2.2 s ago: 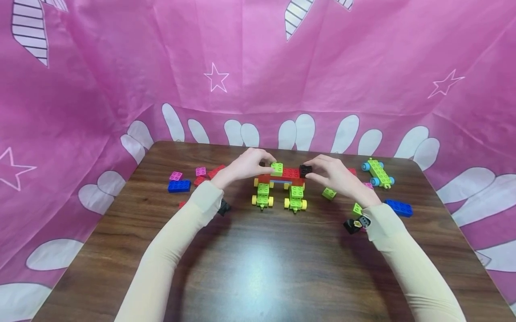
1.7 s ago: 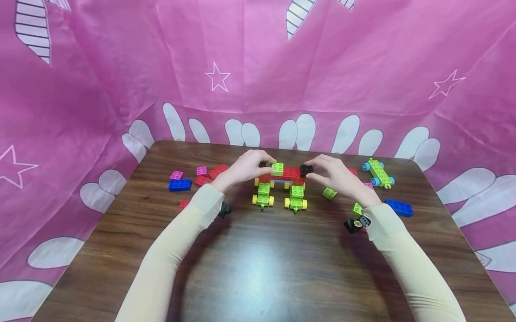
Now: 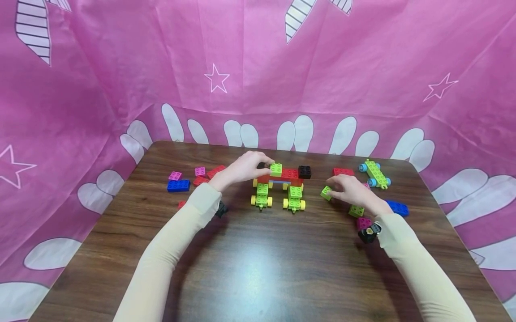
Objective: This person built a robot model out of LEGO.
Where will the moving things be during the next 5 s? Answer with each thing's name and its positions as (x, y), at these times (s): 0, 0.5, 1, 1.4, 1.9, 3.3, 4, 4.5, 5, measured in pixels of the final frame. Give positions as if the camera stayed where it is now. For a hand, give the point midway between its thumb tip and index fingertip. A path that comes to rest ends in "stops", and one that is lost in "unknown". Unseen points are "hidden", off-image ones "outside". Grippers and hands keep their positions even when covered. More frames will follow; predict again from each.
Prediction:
lime green square brick: (327, 192) (327, 192) (329, 189) (329, 176) (320, 165) (290, 166) (287, 169) stops
right hand: (334, 190) (333, 192) (335, 189) (336, 174) (328, 164) (294, 167) stops

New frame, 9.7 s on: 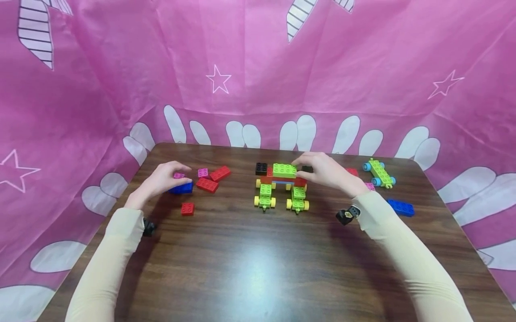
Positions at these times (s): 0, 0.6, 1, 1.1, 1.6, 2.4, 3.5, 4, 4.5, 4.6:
long blue brick: (181, 188) (181, 189) (182, 189) (182, 189) (181, 180) (220, 159) (268, 157) (278, 160) (284, 162) (285, 163)
left hand: (194, 175) (183, 188) (178, 193) (177, 193) (176, 182) (215, 161) (264, 158) (275, 160) (280, 162) (281, 163)

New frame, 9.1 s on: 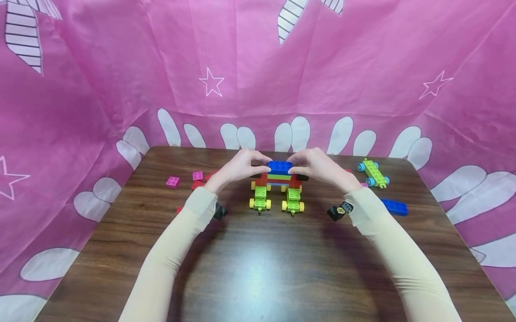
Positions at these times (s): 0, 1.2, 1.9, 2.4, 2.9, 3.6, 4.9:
long blue brick: (395, 207) (395, 207) (395, 207) (395, 207) (395, 207) (393, 208) (371, 185)
right hand: (293, 168) (296, 166) (354, 167) (394, 187) (407, 205) (404, 209) (383, 186)

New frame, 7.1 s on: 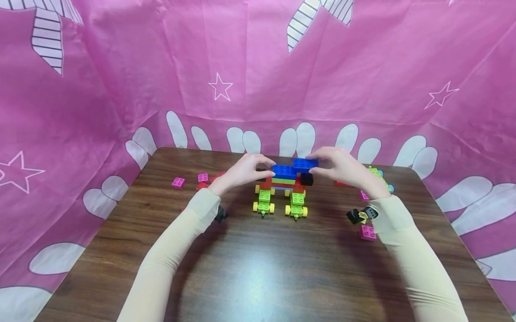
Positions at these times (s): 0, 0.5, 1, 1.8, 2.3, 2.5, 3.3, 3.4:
long blue brick: (305, 165) (297, 164) (290, 166) (286, 166) stops
right hand: (315, 166) (305, 164) (298, 165) (294, 167) (296, 167) (300, 166) stops

